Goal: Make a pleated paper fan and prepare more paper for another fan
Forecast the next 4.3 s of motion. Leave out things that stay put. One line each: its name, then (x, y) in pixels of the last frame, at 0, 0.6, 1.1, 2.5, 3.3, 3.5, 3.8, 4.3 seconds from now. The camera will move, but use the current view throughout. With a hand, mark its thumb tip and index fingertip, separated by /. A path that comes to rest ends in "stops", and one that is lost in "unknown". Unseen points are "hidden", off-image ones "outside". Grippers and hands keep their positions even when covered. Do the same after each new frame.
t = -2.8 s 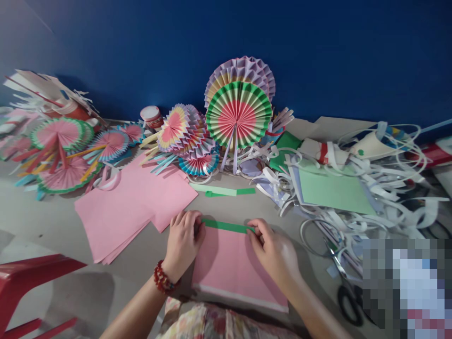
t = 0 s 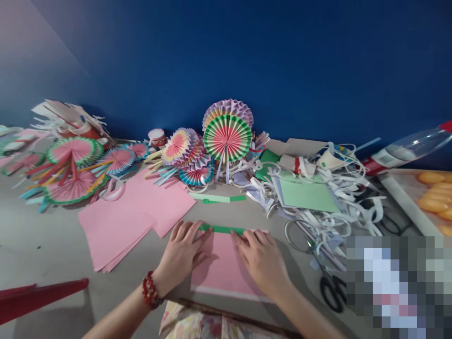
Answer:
green paper strip: (222, 230) (224, 234) (222, 241) stops
green paper strip: (229, 200) (229, 200) (229, 200) (241, 244) (230, 274) (229, 281) (230, 280) (229, 292)
left hand: (208, 249)/(213, 229) (199, 245)/(204, 227) (196, 242)/(198, 224) (223, 236)/(224, 237) (199, 263)/(201, 255) (198, 269)/(200, 269) (198, 271)/(199, 276) (193, 278)/(196, 280)
right hand: (241, 245)/(232, 234) (255, 246)/(243, 236) (254, 239)/(246, 235) (261, 252)/(253, 246) (257, 280)/(254, 271) (258, 284)/(259, 282) (261, 283)/(262, 285) (261, 290)/(258, 291)

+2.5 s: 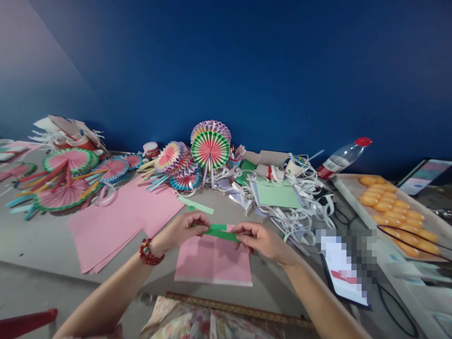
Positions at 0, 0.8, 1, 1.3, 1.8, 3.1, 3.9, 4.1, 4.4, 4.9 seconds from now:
pink paper sheet: (214, 257) (214, 257) (214, 257) (214, 257) (214, 257) (214, 257) (215, 252) (217, 258) (221, 258) (225, 236)
green paper strip: (222, 234) (212, 261) (211, 267) (212, 265) (210, 272) (208, 246) (211, 206) stops
left hand: (206, 227)/(208, 229) (185, 255)/(188, 249) (184, 260)/(186, 262) (184, 261)/(185, 267) (180, 266)/(182, 269) (186, 236)/(184, 241) (168, 297)/(173, 299) (174, 302)/(176, 319) (186, 302)/(189, 311) (183, 275)/(186, 267)
right hand: (236, 237)/(231, 235) (235, 264)/(234, 260) (236, 268)/(238, 269) (239, 268)/(240, 271) (238, 273)/(237, 275) (231, 245)/(233, 248) (195, 294)/(188, 272) (200, 297)/(192, 277) (209, 296)/(197, 279) (204, 269)/(203, 250)

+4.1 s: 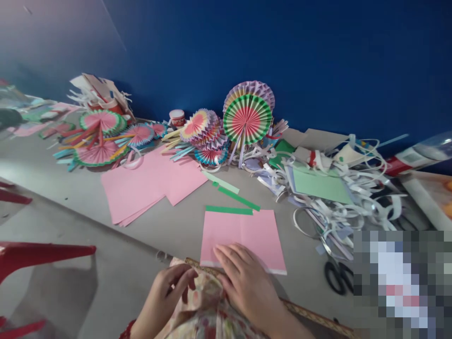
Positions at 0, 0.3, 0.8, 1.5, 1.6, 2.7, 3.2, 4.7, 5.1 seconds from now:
pink paper sheet: (241, 237) (246, 238) (251, 218) (256, 213) stops
white tape backing strip: (274, 271) (274, 271) (274, 271) (274, 271) (274, 271) (274, 271) (274, 271) (274, 271) (233, 222)
left hand: (194, 269)/(195, 284) (206, 271)/(207, 280) (206, 247)/(207, 240) (223, 213)/(226, 223) (227, 215)/(227, 222) (231, 225)/(225, 234) (231, 226)/(225, 232) stops
right hand: (221, 271)/(213, 250) (230, 272)/(219, 253) (225, 245)/(225, 226) (232, 225)/(229, 223) (233, 225)/(229, 222) (234, 229)/(232, 235) stops

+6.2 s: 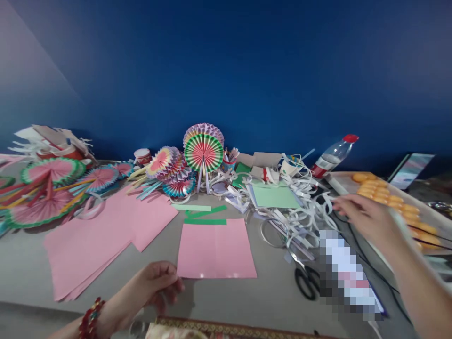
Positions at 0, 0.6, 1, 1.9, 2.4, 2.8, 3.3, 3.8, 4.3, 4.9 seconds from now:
green paper strip: (207, 212) (204, 214) (205, 213) (207, 257) (198, 269) stops
left hand: (182, 273)/(177, 285) (167, 281)/(185, 281) (163, 286)/(180, 282) (190, 252)/(186, 254) (180, 262)/(178, 266) (178, 261)/(177, 268) (180, 262)/(177, 268) stops
right hand: (338, 195)/(338, 206) (212, 211)/(211, 205) (219, 208)/(217, 207) (226, 255)/(226, 255) (218, 264)/(217, 268) (218, 264)/(214, 266) (219, 265)/(219, 266) stops

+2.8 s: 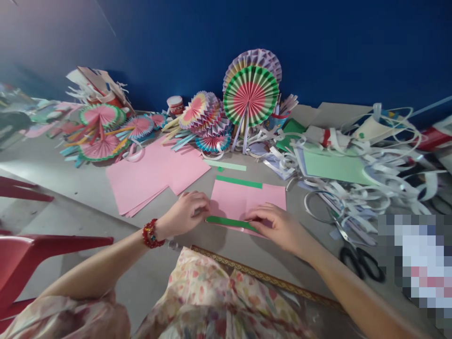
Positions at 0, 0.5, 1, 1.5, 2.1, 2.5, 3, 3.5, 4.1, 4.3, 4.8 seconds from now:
green paper strip: (230, 222) (229, 220) (229, 220) (229, 220) (230, 220) (232, 220) (233, 220) (233, 219) (231, 216) (234, 216) (257, 212)
right hand: (251, 222)/(245, 222) (251, 222)/(250, 224) (251, 224)/(249, 225) (251, 224)/(250, 225) (251, 225)/(250, 225) (252, 225)/(251, 226) (251, 226)/(250, 225) (251, 226)/(250, 225) (252, 228)/(242, 227) (265, 235)/(253, 229) (273, 242)/(260, 233)

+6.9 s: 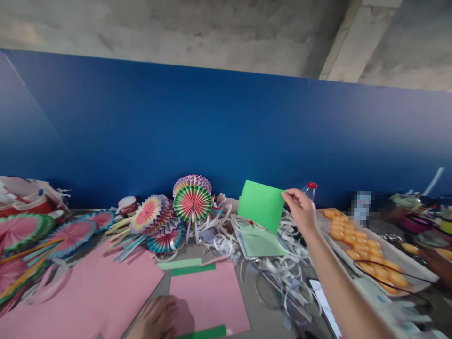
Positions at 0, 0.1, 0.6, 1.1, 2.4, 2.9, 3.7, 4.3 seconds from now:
pink paper sheet: (208, 298) (208, 298) (208, 298) (207, 305) (206, 313) stops
green paper sheet: (261, 205) (266, 209) (240, 336) outside outside outside outside outside
right hand: (282, 192)/(283, 196) (289, 211)/(289, 211) outside (227, 270)/(220, 270) outside/(261, 335) outside/(256, 327) outside outside

